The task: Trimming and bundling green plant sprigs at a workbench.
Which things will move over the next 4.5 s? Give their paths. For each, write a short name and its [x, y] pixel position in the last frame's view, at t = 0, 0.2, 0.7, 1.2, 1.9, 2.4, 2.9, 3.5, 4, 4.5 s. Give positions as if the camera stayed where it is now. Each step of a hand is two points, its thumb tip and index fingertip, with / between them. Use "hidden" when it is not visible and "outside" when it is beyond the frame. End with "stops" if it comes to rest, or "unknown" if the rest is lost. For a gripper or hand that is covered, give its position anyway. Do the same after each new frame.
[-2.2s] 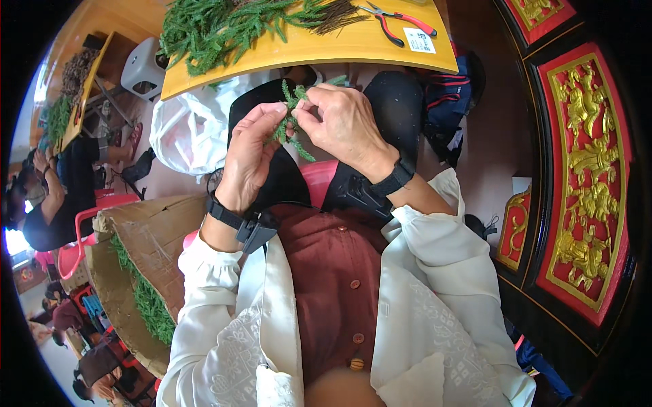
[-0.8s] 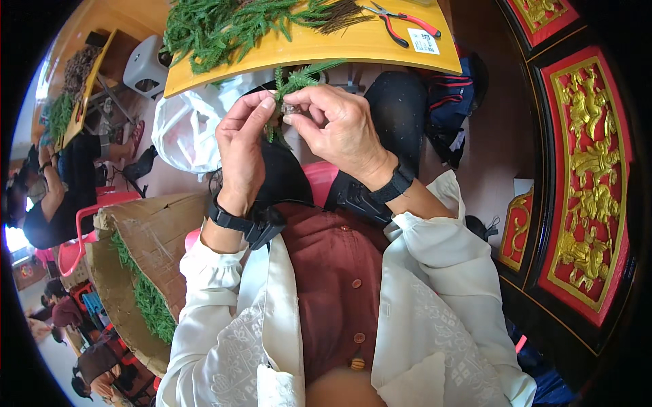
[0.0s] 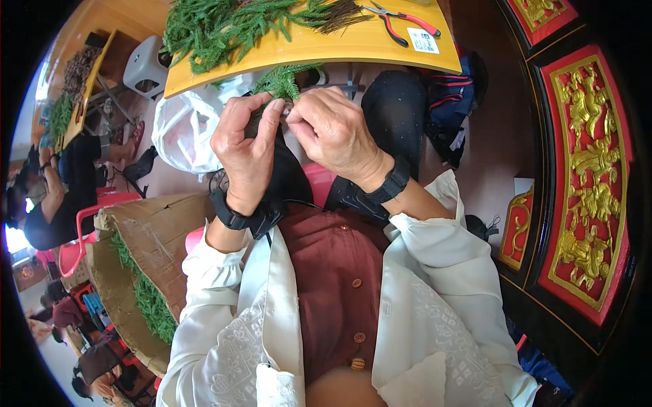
green sprig bundle with pine cone: [279, 86] [281, 89] [307, 119] [310, 148] [307, 146] [304, 140] [303, 146] [297, 150] [282, 132] [299, 127]
left hand: [276, 105]/[268, 100] [274, 105]/[267, 100] [290, 111]/[289, 109] [291, 121]/[297, 123] [289, 119]/[300, 121] [303, 133]/[303, 126] [295, 129]/[305, 121] [289, 125]/[295, 128] [292, 129]/[292, 123] [293, 112]/[298, 110]
right hand: [295, 120]/[299, 118] [293, 126]/[296, 123] [304, 98]/[297, 91] [306, 117]/[301, 110] [312, 116]/[311, 112] [312, 114]/[308, 109] [315, 114]/[307, 99] [310, 123]/[304, 113] [311, 121]/[315, 116] [388, 37]/[409, 13]

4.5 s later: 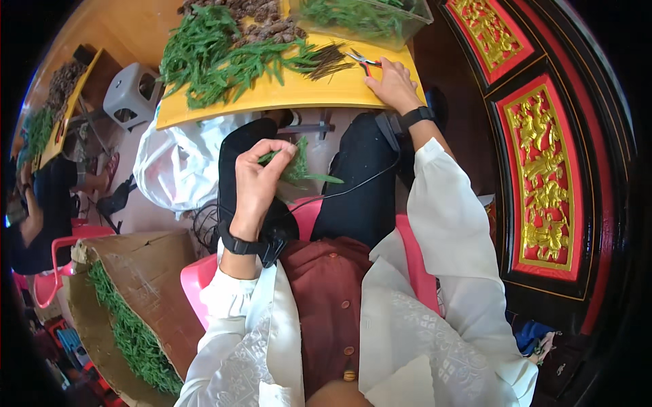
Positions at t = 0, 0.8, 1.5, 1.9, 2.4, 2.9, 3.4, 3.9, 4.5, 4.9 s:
green sprig bundle with pine cone: [293, 166] [291, 166] [291, 186] [283, 199] [276, 205] [272, 212] [280, 196] [271, 208] [269, 207] [277, 200]
red-handled needle-nose pliers: [370, 65] [321, 119] [305, 154] [321, 155] [320, 159] [317, 166] [315, 157] [317, 158] [317, 162] [318, 151]
left hand: [289, 152]/[292, 151] [288, 154]/[286, 154] [283, 158]/[287, 160] [275, 161]/[278, 167] [273, 163]/[276, 168] [278, 172]/[281, 183] [279, 156]/[279, 158] [274, 166]/[277, 178] [273, 166]/[276, 177] [272, 155]/[276, 156]
right hand: [364, 82]/[383, 58] [301, 145]/[307, 136] [306, 172]/[303, 152] [329, 171]/[310, 152] [334, 176]/[308, 154] [331, 179]/[306, 158] [321, 171]/[316, 157] [326, 170]/[305, 150] [319, 172]/[309, 156] [318, 162]/[314, 144]

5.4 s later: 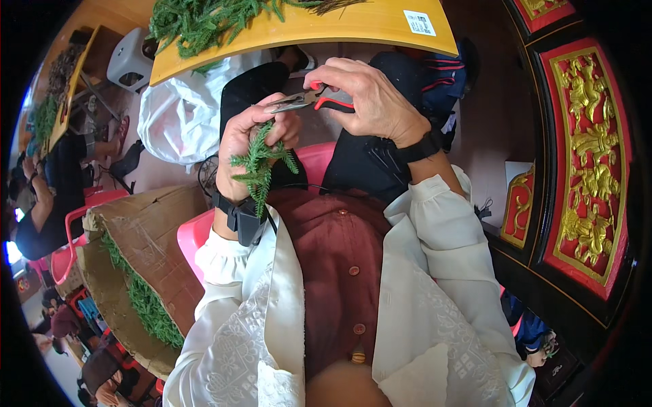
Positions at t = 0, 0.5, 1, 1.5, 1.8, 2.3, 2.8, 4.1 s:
green sprig bundle with pine cone: [258, 157] [284, 112] [297, 101] [294, 106] [294, 108] [279, 105] [263, 94] [287, 101]
red-handled needle-nose pliers: [321, 98] [339, 75] [340, 68] [330, 83] [329, 83] [316, 74] [276, 50] [317, 83]
left hand: [269, 113]/[276, 118] [290, 73]/[299, 71] [294, 62]/[298, 63] [285, 72]/[287, 73] [285, 75]/[288, 75] [269, 82]/[275, 78] [243, 73]/[247, 67] [271, 83]/[275, 77]
right hand: [331, 103]/[315, 82] [343, 89]/[337, 74] [335, 86]/[339, 86] [333, 96]/[335, 83] [338, 97]/[337, 85] [336, 83]/[333, 70] [299, 36]/[293, 26] [325, 108]/[321, 102]

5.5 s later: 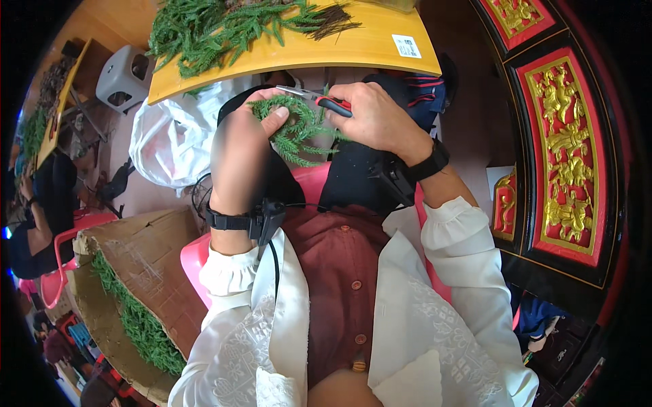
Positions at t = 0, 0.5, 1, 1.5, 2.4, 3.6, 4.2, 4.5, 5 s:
green sprig bundle with pine cone: [295, 126] [296, 123] outside hidden hidden hidden hidden hidden hidden
red-handled needle-nose pliers: [326, 103] [325, 105] outside [397, 42] stops
thin brown wire: hidden hidden hidden hidden hidden [344, 50] [360, 40] [363, 45] [306, 80]
small brown pine cone: hidden hidden hidden hidden hidden hidden hidden outside [288, 81]
left hand: [284, 108]/[284, 97] [281, 117]/[281, 96] [272, 105]/[263, 86] [282, 106]/[277, 92] [329, 69]/[336, 54] [323, 40]/[322, 46] [273, 4]/outside outside [274, 81]/[283, 79]
right hand: [333, 118]/[333, 105] [333, 117]/[335, 107] outside [383, 53]/[403, 39] [371, 59]/[384, 43] [362, 64]/[361, 59] [375, 51]/[374, 50] [378, 55]/[378, 54] [319, 85]/[323, 80]

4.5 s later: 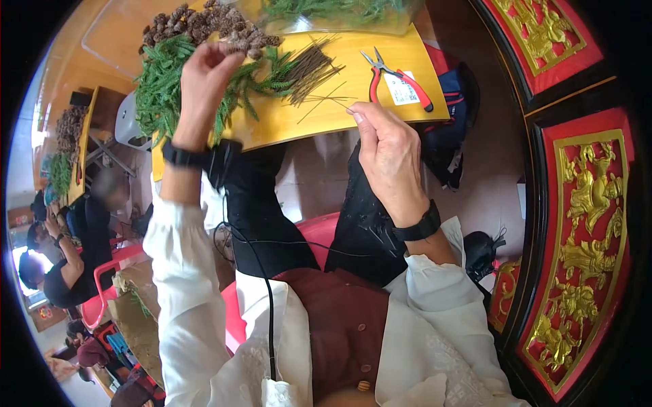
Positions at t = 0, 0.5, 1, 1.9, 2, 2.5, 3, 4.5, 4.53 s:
thin brown wire: [340, 104] [279, 168] [278, 176] [283, 179] [280, 179] [272, 182] [259, 185] stops
small brown pine cone: [226, 48] [267, 161] [267, 168] [278, 180] [275, 179] [265, 178] [264, 189] [277, 195] [277, 195]
left hand: [236, 55]/[231, 54] [252, 166]/[263, 158] [254, 176]/[260, 155] [265, 179]/[271, 169] [261, 177]/[267, 167] [246, 173]/[259, 166] [244, 187]/[260, 178] [256, 189]/[268, 185] [257, 188]/[269, 185]
right hand: [360, 115]/[361, 112] [294, 171]/[296, 165] [294, 182]/[296, 178] [294, 182]/[298, 178] [293, 182]/[297, 178] [290, 187]/[293, 184] [288, 189]/[284, 185] [298, 176]/[298, 173] [299, 175]/[298, 173]

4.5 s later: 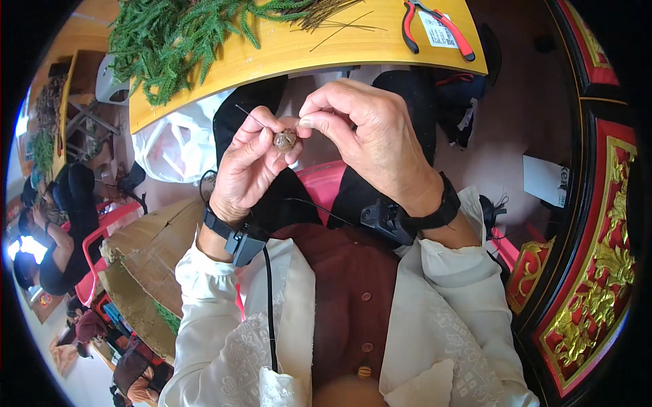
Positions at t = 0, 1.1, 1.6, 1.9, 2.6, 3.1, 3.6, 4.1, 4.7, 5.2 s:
thin brown wire: [268, 126] [296, 112] [295, 117] [281, 115] [284, 122] [292, 116] [287, 123] [308, 118] [295, 131] [291, 129]
small brown pine cone: [284, 140] [297, 149] [276, 144] [270, 138] [274, 140] [280, 133] [275, 129] [287, 139] [288, 137] [283, 135]
left hand: [258, 131]/[274, 127] [291, 138]/[299, 119] [270, 136]/[281, 136] [267, 131]/[275, 138] [271, 132]/[282, 139] [273, 127]/[280, 126] [279, 129]/[276, 115] [297, 141]/[277, 108] [279, 130]/[290, 112] [279, 135]/[281, 108]
right hand: [314, 116]/[315, 112] [293, 123]/[291, 124] [296, 125]/[301, 122] [308, 114]/[306, 105] [302, 130]/[295, 121] [304, 124]/[300, 119] [306, 123]/[299, 116] [317, 131]/[314, 127] [312, 131]/[307, 123] [307, 129]/[306, 122]

